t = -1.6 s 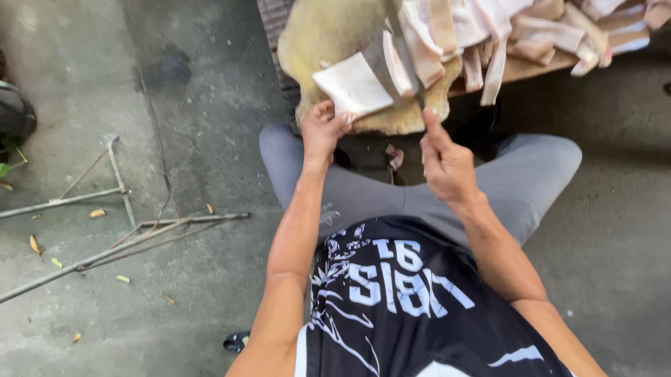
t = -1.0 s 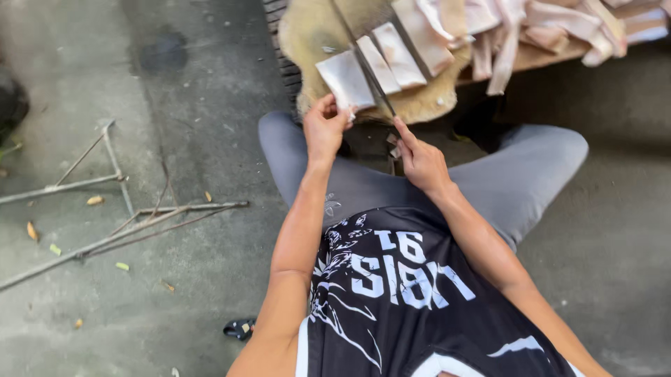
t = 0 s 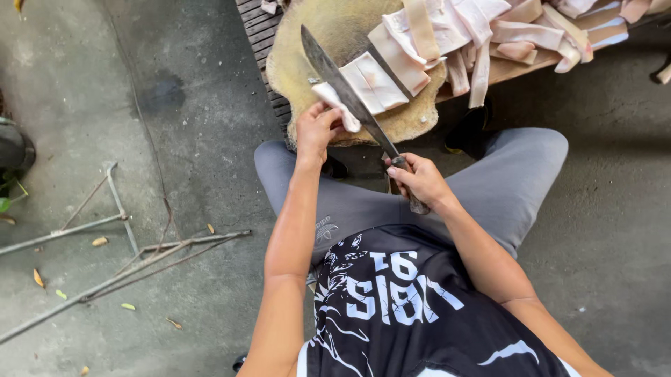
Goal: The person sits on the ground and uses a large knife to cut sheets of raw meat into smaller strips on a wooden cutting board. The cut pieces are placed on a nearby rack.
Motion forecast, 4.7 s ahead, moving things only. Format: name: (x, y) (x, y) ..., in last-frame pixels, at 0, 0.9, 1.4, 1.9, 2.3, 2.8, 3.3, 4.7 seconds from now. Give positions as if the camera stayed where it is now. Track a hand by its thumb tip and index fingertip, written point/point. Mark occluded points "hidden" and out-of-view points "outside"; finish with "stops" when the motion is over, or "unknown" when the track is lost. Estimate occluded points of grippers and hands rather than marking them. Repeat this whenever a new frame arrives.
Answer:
large knife: (354, 105) (483, 77) (481, 82) (475, 78) (492, 80) (524, 84) (510, 83) (439, 89)
bunch of pork skin strips: (386, 75) (380, 86) (371, 102) (379, 103) (393, 95) (375, 121) outside hidden
tapered sheet of pork skin: (442, 27) (442, 27) (442, 27) (442, 27) (442, 27) (442, 27) (442, 27) (379, 48)
left hand: (337, 110)/(336, 97) (362, 127)/(375, 99) (374, 117)/(374, 111) (335, 114)/(399, 89) (360, 127)/(417, 72) (365, 130)/(372, 105) outside (351, 41)/(348, 13)
right hand: (388, 170)/(390, 152) (477, 148)/(466, 153) (463, 152)/(461, 159) (465, 150)/(460, 156) (473, 151)/(466, 157) (489, 153)/(482, 158) (481, 153)/(473, 160) (440, 156)/(444, 159)

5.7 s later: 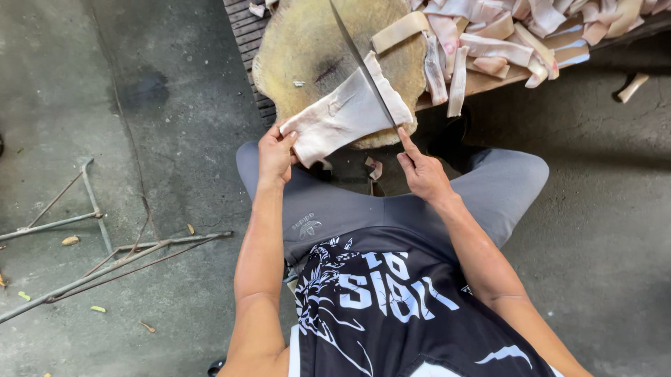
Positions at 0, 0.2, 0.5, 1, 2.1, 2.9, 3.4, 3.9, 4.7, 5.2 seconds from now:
large knife: (371, 84) (376, 65) (388, 73) (414, 64) (370, 102) (353, 98) (369, 92) (400, 91) (348, 93) (335, 100)
tapered sheet of pork skin: (346, 115) (343, 119) (343, 116) (339, 119) (345, 121) (317, 119) (335, 117) (318, 110) (315, 111) (307, 120)
left hand: (295, 132)/(295, 119) (295, 134)/(294, 120) (293, 137)/(291, 125) (298, 132)/(297, 121) (310, 128)/(308, 117) (305, 127)/(301, 112) (316, 123)/(314, 111) (314, 122)/(306, 112) (290, 117)/(294, 109) (288, 117)/(286, 114)
right hand: (400, 155)/(403, 126) (415, 161)/(416, 128) (417, 167)/(418, 145) (432, 162)/(439, 129) (395, 166)/(393, 140) (397, 169)/(397, 143) (395, 169)/(399, 138) (413, 168)/(421, 136) (384, 178)/(386, 148) (380, 179)/(376, 155)

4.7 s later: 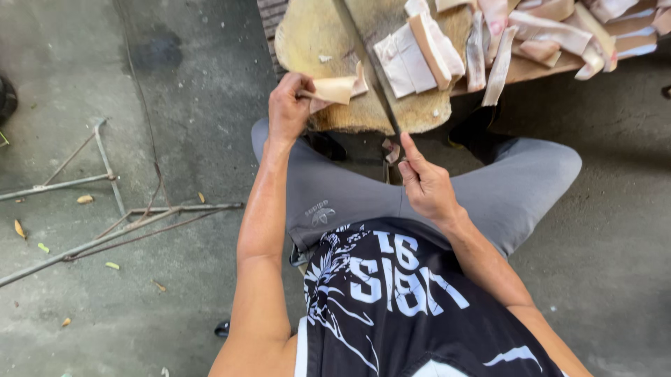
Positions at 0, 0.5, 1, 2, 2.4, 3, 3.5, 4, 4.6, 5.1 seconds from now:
large knife: (371, 73) (355, 79) (413, 70) (389, 44) (357, 65) (536, 72) (562, 89) (556, 82) (560, 71) (544, 66)
tapered sheet of pork skin: (333, 91) (323, 99) (337, 93) (359, 89) (363, 90) hidden hidden hidden hidden hidden
bunch of pork skin strips: hidden hidden (417, 51) (417, 51) (417, 51) (424, 67) (437, 59) hidden hidden hidden
tan strip of pork skin: (452, 4) (452, 4) (452, 4) (452, 4) (452, 4) (452, 4) (452, 4) outside outside hidden
left hand: (306, 95)/(310, 87) (303, 95)/(300, 91) (324, 96)/(318, 88) (349, 101)/(349, 95) (311, 117)/(312, 114) (389, 97)/(454, 72) (411, 83)/(417, 54) unknown
right hand: (402, 168)/(407, 137) (396, 167)/(394, 142) (432, 147)/(437, 116) (413, 146)/(418, 113) (394, 160)/(393, 133) (504, 169)/(527, 142) (527, 167)/(542, 146) (526, 160)/(540, 140) (512, 167)/(539, 141) (515, 157)/(536, 129)

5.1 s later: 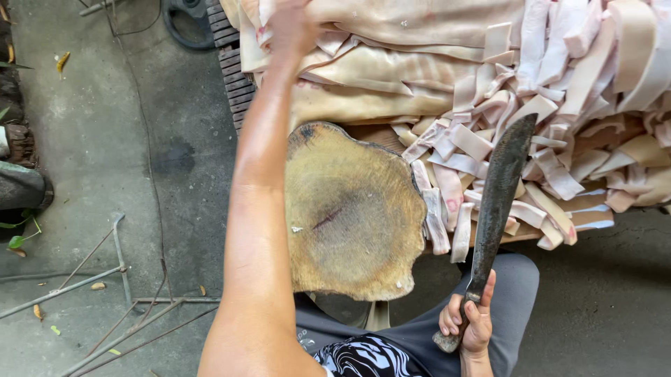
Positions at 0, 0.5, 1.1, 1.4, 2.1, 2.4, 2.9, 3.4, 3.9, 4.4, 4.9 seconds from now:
large knife: (496, 209) (455, 202) (498, 236) (527, 248) (421, 213) (377, 225) (435, 255) (382, 218) (443, 315) (368, 213) (341, 228)
long sheet of pork skin: hidden (284, 1) (473, 101) (427, 156) (379, 212) (379, 204) (377, 205) (336, 227) (326, 225) (316, 225) (307, 232)
left hand: (307, 14)/(306, 1) outside outside/(330, 13) unknown
right hand: (473, 304)/(493, 272) (454, 287)/(469, 252) (481, 311)/(499, 276) (498, 324)/(516, 291) (428, 300)/(439, 274) (398, 292)/(398, 271) (425, 335)/(436, 333) (405, 300)/(407, 277) outside (398, 301)/(397, 278) (378, 293)/(373, 273)

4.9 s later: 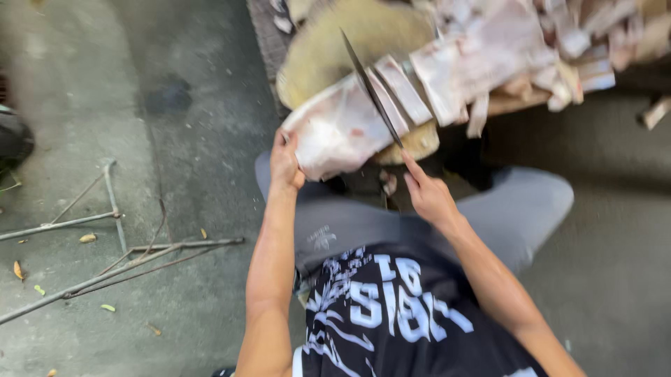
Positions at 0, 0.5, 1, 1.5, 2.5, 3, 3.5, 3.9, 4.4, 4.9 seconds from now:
large knife: (377, 103) (477, 87) (406, 80) (373, 106) (396, 91) (430, 80) (444, 98) (392, 111) (421, 107) (428, 96)
long sheet of pork skin: (335, 128) (347, 123) (352, 126) (355, 126) (367, 120) (357, 113) (360, 117) (359, 124) (357, 119) (351, 116)
left hand: (295, 130)/(296, 122) (307, 128)/(308, 126) (317, 121)/(317, 113) (322, 121)/(322, 111) (329, 131)/(314, 128) (316, 120)/(310, 104) (314, 123)/(310, 113) (312, 121)/(308, 109) (315, 121)/(309, 107) (325, 106)/(320, 93)
right hand: (409, 171)/(407, 147) (444, 196)/(462, 178) (420, 158)/(425, 130) (402, 181)/(400, 155) (431, 173)/(437, 141) (444, 165)/(453, 133) (449, 186)/(461, 154) (423, 180)/(422, 155) (431, 195)/(438, 175) (438, 166)/(445, 138)

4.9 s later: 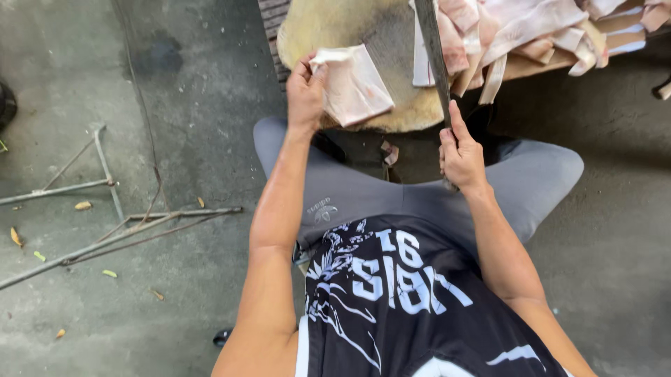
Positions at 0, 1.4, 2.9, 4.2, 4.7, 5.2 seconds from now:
large knife: (436, 63) (373, 76) (342, 81) (377, 76) (398, 77) (397, 82)
bunch of pork skin strips: hidden hidden hidden (329, 96) (334, 78) (369, 80)
left hand: (324, 73)/(319, 58) (311, 92)/(309, 85) (303, 96)/(301, 89) (332, 93)/(321, 85) (343, 69)/(327, 59) (370, 77)/(355, 69)
right hand: (442, 139)/(451, 109) (405, 156)/(408, 129) (379, 156)/(376, 128) (402, 172)/(407, 145) (409, 165)/(412, 136) (411, 158)/(416, 130)

